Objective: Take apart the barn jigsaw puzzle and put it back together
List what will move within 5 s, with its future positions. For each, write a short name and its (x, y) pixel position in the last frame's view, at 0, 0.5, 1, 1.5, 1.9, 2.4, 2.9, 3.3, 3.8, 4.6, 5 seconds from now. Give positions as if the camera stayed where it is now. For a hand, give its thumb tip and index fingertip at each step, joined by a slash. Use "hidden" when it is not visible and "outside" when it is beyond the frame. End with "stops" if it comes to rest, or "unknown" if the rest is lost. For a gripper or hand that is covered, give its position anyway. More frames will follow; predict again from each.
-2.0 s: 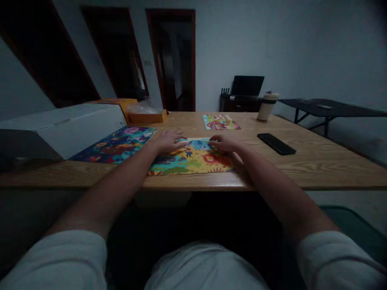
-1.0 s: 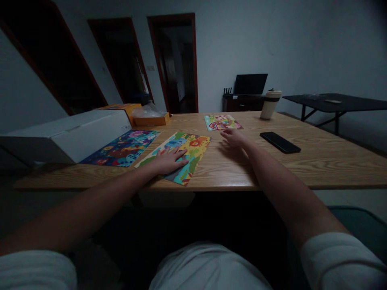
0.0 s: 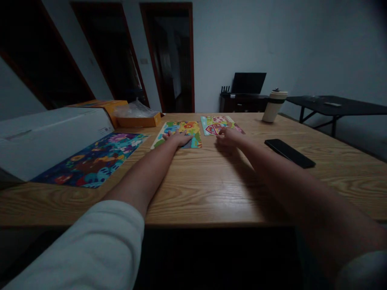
yellow jungle animal jigsaw puzzle: (179, 134) (181, 125) (179, 123) (177, 125) stops
barn jigsaw puzzle: (220, 124) (218, 127) (221, 130) (215, 153) (207, 160) (206, 158) (205, 159) (205, 160) (205, 160) (203, 165) (203, 165)
green and pink jigsaw corner section: hidden hidden hidden hidden hidden hidden (237, 149) (236, 146) (235, 138) (207, 139) (208, 140)
right hand: (217, 137)/(220, 137) (216, 124)/(218, 123) (211, 130)/(217, 127) (190, 151)/(200, 154) (236, 129)/(234, 134) (239, 133)/(238, 138) (230, 139)/(229, 144) (231, 142)/(229, 141) (232, 136)/(232, 134) (207, 134)/(209, 130) (212, 132)/(213, 129)

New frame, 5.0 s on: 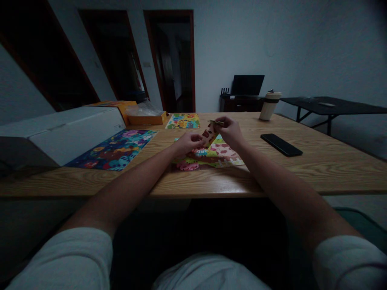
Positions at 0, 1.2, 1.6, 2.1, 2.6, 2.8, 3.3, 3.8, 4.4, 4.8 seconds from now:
green and pink jigsaw corner section: (210, 133) (207, 131) (207, 129) (238, 140) hidden hidden hidden hidden hidden hidden
pink cow jigsaw piece: hidden hidden hidden hidden hidden hidden (224, 146) (224, 148) (238, 138) hidden
left hand: (208, 142)/(206, 144) (204, 140)/(203, 141) (206, 138)/(203, 139) (205, 155)/(205, 145) (205, 157)/(203, 146) (205, 157)/(203, 146) (205, 157)/(203, 147) (204, 157)/(204, 147) (204, 157)/(204, 148) (178, 201)/(189, 192)
right hand: (213, 126)/(214, 124) (209, 126)/(209, 125) (204, 131)/(209, 127) (235, 137)/(236, 140) (224, 137)/(227, 139) (219, 136)/(221, 139) (223, 138)/(222, 142) (215, 140)/(215, 142) (234, 132)/(234, 132) (227, 137)/(230, 138)

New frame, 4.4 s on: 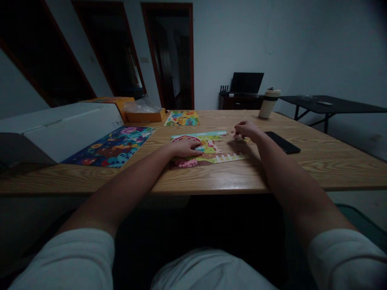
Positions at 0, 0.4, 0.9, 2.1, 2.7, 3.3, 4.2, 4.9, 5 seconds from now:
barn jigsaw puzzle: (205, 148) (204, 147) (204, 147) (205, 148) (203, 146) (199, 148) (184, 144) stops
white fence jigsaw section: (227, 157) (227, 157) (227, 157) (227, 157) (221, 153) (213, 139) (210, 139) stops
left hand: (203, 155)/(203, 145) (178, 197)/(189, 189) unknown
right hand: (233, 130)/(233, 129) (226, 135)/(229, 135) (233, 145)/(236, 141) (218, 164)/(222, 156) (214, 153)/(215, 152) (208, 126)/(208, 131) (217, 113)/(214, 126) (210, 123)/(214, 131) (210, 123)/(212, 127)

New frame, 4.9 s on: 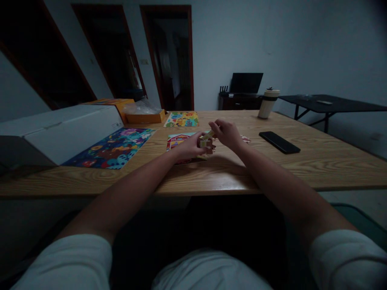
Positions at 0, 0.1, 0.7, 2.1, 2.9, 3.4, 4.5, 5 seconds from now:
barn jigsaw puzzle: (183, 145) (183, 145) (183, 145) (193, 148) (194, 155) (195, 155) (192, 156) (191, 148)
blue sky and grass jigsaw section: hidden hidden hidden hidden (223, 147) (224, 148) (220, 138) (219, 127)
left hand: (210, 152)/(211, 138) (209, 153)/(212, 137) (211, 152)/(211, 139) (194, 155)/(195, 146) (188, 163)/(199, 150) (194, 157)/(199, 148) (199, 142)/(200, 132) (197, 128)/(196, 120)

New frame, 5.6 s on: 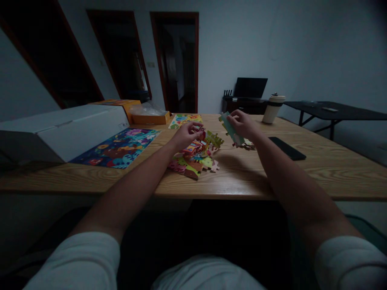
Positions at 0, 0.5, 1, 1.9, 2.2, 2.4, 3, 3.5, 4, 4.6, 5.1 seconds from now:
blue sky and grass jigsaw section: (232, 129) (229, 130) (235, 128) (237, 129) (236, 128) (236, 127) (239, 123) (235, 130) (231, 139) (228, 146) (227, 144)
right hand: (225, 118)/(229, 121) (227, 123)/(231, 124) (234, 129)/(235, 126) (235, 127)/(237, 127) (234, 125)/(236, 125) (233, 123)/(235, 123) (235, 127)/(236, 122) (234, 130)/(233, 131) (236, 134)/(234, 134) (234, 155)/(228, 147) (230, 152)/(227, 146)

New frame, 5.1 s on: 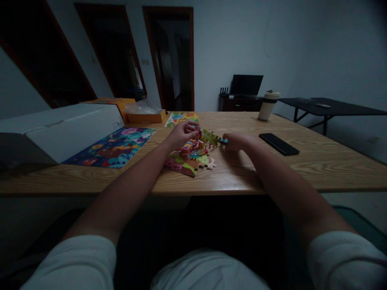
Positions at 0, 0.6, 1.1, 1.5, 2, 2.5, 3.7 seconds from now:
barn jigsaw puzzle: (193, 150) (192, 150) (192, 150) (191, 157) (187, 151) (180, 149) (180, 149)
blue sky and grass jigsaw section: (223, 141) (228, 140) (229, 142) stops
green and red jigsaw section: hidden (210, 138) (209, 135) (211, 136) (215, 132) (209, 134) (230, 133)
left hand: (198, 134)/(198, 127) (198, 133)/(198, 127) (198, 135)/(196, 124) (206, 153)/(209, 150) (205, 157)/(206, 146) (204, 142)/(205, 140) (203, 142)/(201, 140)
right hand: (226, 149)/(223, 143) (226, 137)/(224, 131) (211, 142)/(211, 141) (217, 138)/(217, 137) (221, 132)/(219, 131) (211, 135)/(211, 134) (229, 135)/(231, 138)

